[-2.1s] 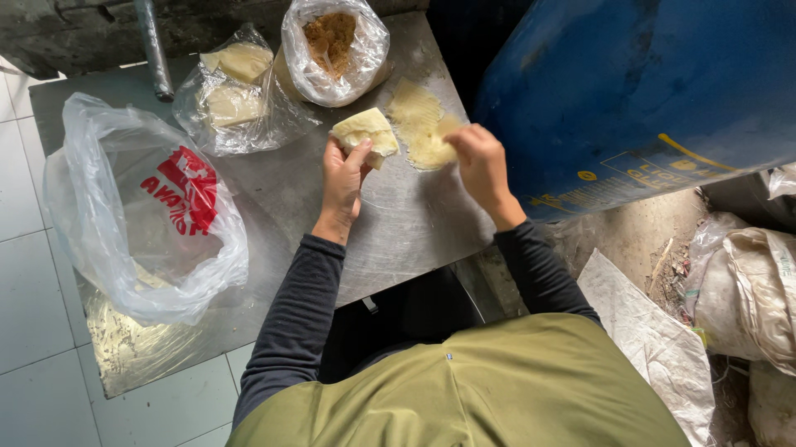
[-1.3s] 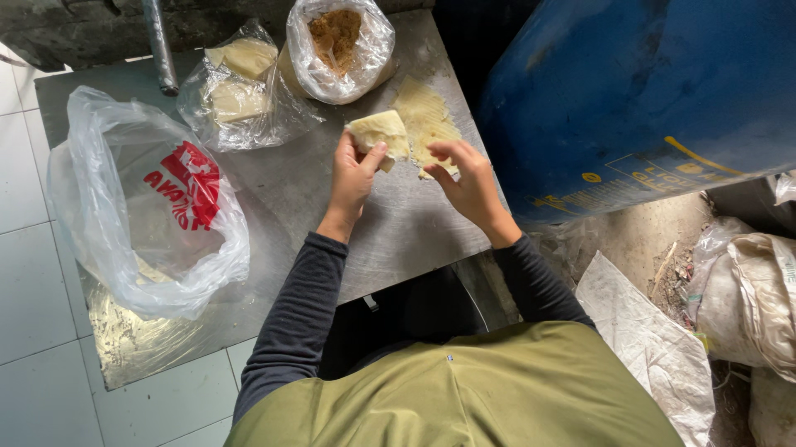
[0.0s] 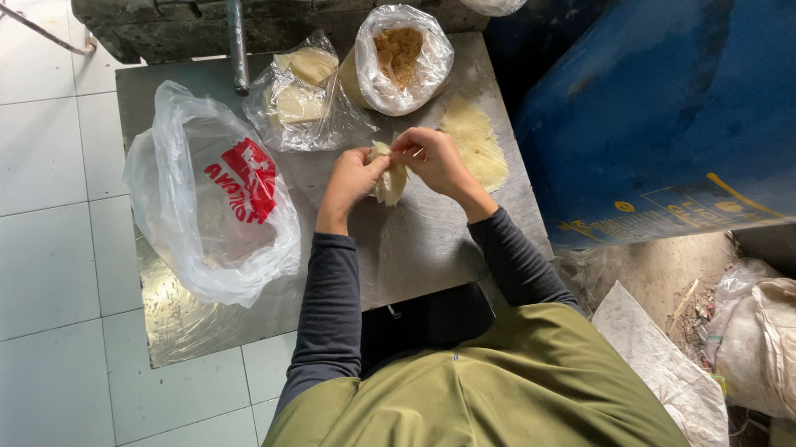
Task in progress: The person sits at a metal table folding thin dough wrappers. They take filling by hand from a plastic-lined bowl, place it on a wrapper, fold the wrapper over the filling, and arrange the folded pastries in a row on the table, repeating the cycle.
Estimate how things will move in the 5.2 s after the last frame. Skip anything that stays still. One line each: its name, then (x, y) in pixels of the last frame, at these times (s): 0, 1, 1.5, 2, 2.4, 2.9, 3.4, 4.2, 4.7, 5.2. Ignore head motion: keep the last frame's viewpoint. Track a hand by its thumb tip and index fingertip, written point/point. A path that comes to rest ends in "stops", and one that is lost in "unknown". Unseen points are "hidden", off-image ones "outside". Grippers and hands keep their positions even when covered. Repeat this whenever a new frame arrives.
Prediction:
stack of thin dough wrappers: (389, 174) (401, 161) (421, 149) (433, 162) (427, 173) (436, 175) (430, 169) (415, 161) (435, 180) (436, 168)
thin dough wrapper: hidden hidden hidden hidden hidden (456, 169) (498, 149) (481, 179) stops
thin dough wrapper: hidden hidden hidden hidden hidden hidden hidden hidden (451, 162) (437, 148)
left hand: (388, 156)/(392, 159) (398, 146)/(407, 148) (413, 141)/(420, 131) (435, 165)/(435, 148) (439, 170)/(426, 161) (443, 169)/(435, 160) (424, 164)/(425, 148) (409, 154)/(406, 138) (435, 170)/(437, 159) (419, 153)/(432, 144)
right hand: (395, 158)/(399, 148) outside (431, 120)/(437, 94) (452, 162)/(453, 157) (447, 168)/(444, 161) (469, 158)/(463, 161) (508, 146)/(504, 139) (477, 198)/(476, 189) (463, 160)/(466, 156) (445, 135)/(443, 134)

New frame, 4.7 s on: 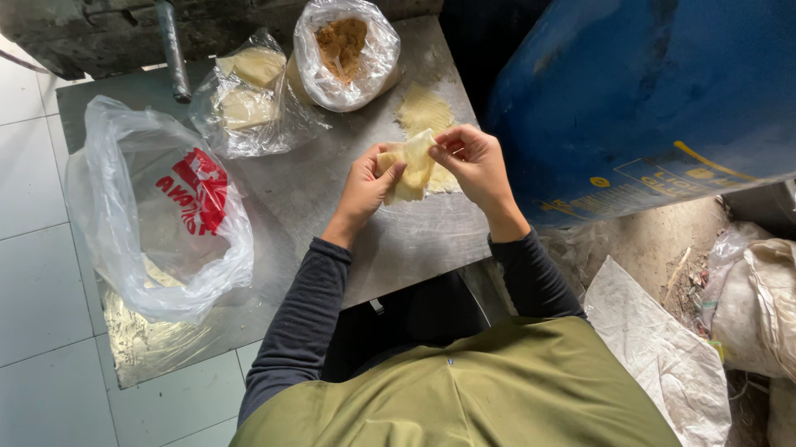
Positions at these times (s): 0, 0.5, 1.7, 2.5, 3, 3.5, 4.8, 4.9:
stack of thin dough wrappers: (405, 171) (403, 160) (383, 139) (389, 142) (405, 156) (390, 152) (399, 161) (408, 161)
thin dough wrapper: (419, 151) (399, 140) (383, 127) hidden hidden hidden hidden hidden
thin dough wrapper: hidden hidden hidden hidden hidden (467, 129) (447, 175) (446, 177)
left hand: (404, 162)/(407, 150) (386, 146)/(399, 135) (333, 138)/(378, 111) (377, 137)/(378, 124) (400, 152)/(402, 131) (388, 151)/(385, 128) (389, 155)/(393, 135) (392, 160)/(399, 138)
right hand: (430, 149)/(434, 144) (406, 126)/(404, 124) (383, 139)/(383, 117) outside (413, 145)/(418, 126) (476, 116)/(475, 111) (450, 167)/(461, 156) (436, 173)/(449, 158)

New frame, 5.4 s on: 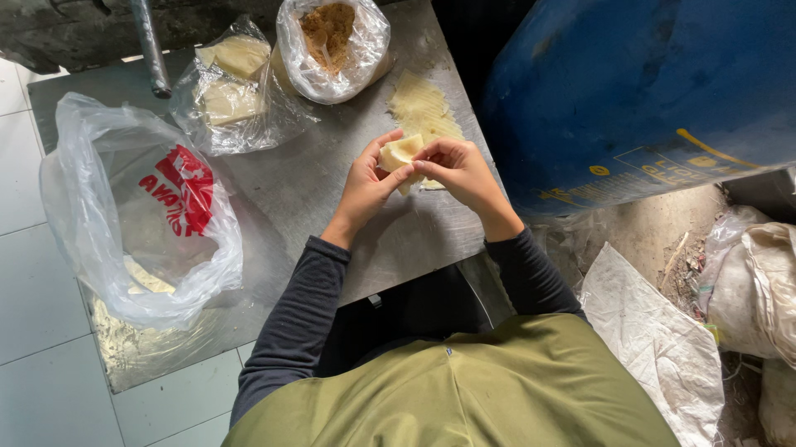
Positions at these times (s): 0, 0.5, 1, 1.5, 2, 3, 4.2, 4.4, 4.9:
stack of thin dough wrappers: (402, 156) (398, 158) (402, 159) (404, 161) (402, 159) (376, 146) (402, 158) (398, 163) (386, 151)
thin dough wrapper: hidden hidden hidden hidden hidden hidden (415, 149) (415, 155) (446, 169)
left hand: (409, 168)/(401, 132) (407, 167)/(401, 134) (407, 168)/(405, 134) (416, 178)/(408, 134) (407, 169)/(404, 133) (371, 140)/(366, 122) (407, 162)/(403, 135) (412, 162)/(402, 140) (383, 145)/(377, 127)
right hand: (417, 164)/(416, 162) (413, 164)/(412, 161) (418, 162)/(413, 161) (416, 165)/(416, 164) (418, 161)/(416, 161) (457, 167)/(449, 161) (426, 156)/(425, 154) (419, 164)/(421, 159) (466, 151)/(464, 150)

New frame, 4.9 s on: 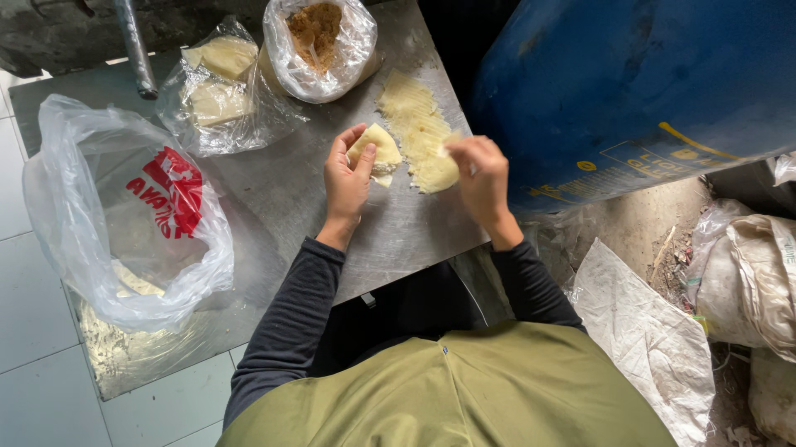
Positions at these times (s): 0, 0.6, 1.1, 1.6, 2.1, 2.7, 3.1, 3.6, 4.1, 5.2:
stack of thin dough wrappers: (377, 150) (391, 149) (401, 160) (404, 160) (403, 164) (396, 165) (399, 167) (375, 152) (381, 156) (377, 158)
thin dough wrapper: hidden hidden hidden hidden hidden (417, 170) (421, 171) (435, 177) (438, 178) hidden
left hand: (374, 144)/(368, 127) (397, 166)/(384, 126) (407, 179)/(398, 132) (399, 169)/(399, 137) (405, 176)/(400, 134) (405, 169)/(396, 134) (407, 174)/(400, 139) (377, 150)/(365, 123) (386, 157)/(375, 129) (375, 148)/(372, 133)
right hand: (456, 149)/(454, 148) (443, 186)/(435, 181) (419, 173)/(417, 166) (417, 176)/(417, 164) (425, 167)/(419, 163) (426, 160)/(420, 162) (423, 165)/(419, 162) (449, 178)/(442, 173) (445, 194)/(438, 188) (457, 192)/(443, 186)

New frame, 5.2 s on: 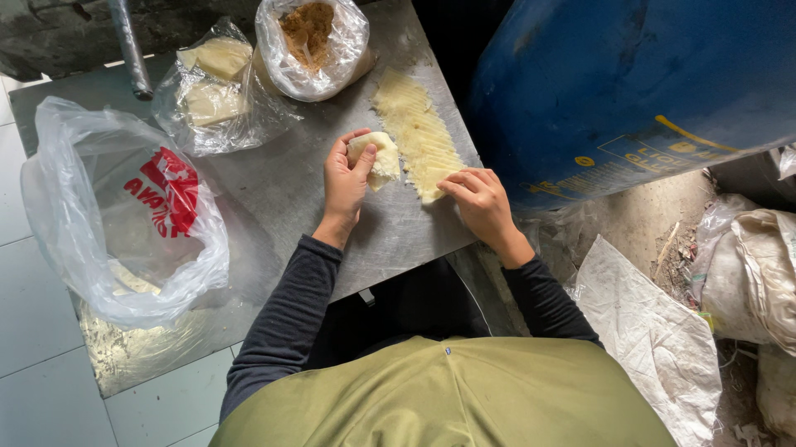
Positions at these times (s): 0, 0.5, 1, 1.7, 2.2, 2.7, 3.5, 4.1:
stack of thin dough wrappers: (376, 156) (378, 159) (379, 159) (405, 160) (402, 163) (402, 161) (387, 157) (397, 165)
thin dough wrapper: hidden hidden hidden hidden hidden (442, 146) (441, 188) hidden
left hand: (373, 146)/(370, 131) (376, 147)/(372, 133) (378, 148)/(375, 133) (406, 174)/(402, 136) (413, 175)/(408, 142) (394, 162)/(394, 137) (388, 159)/(383, 133) (404, 169)/(400, 140)
right hand: (455, 189)/(442, 183) (453, 195)/(444, 188) (451, 193)/(441, 186) (436, 196)/(439, 172) (421, 174)/(422, 170) (465, 144)/(459, 137) (451, 203)/(438, 197) (431, 160)/(428, 158)

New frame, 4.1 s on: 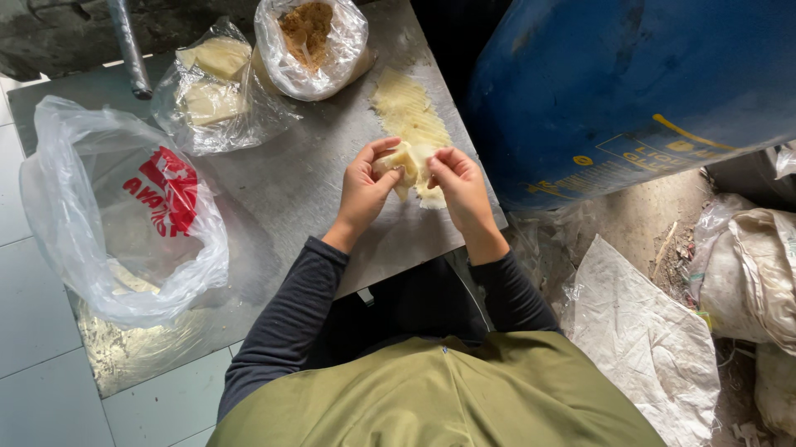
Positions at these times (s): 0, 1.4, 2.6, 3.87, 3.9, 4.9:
stack of thin dough wrappers: (396, 165) (376, 146) (390, 161) (356, 141) stops
thin dough wrapper: (424, 170) (430, 194) (430, 194) hidden hidden hidden
small dough scrap: hidden (409, 167) (256, 183) stops
left hand: (403, 169)/(399, 140) (375, 148)/(367, 123) (391, 163)/(385, 134) (354, 140)/(344, 116) stops
right hand: (430, 160)/(427, 157) (416, 172)/(422, 167) (411, 157)/(412, 147) (454, 188)/(449, 180) (454, 191)/(448, 185) (470, 191)/(473, 190)

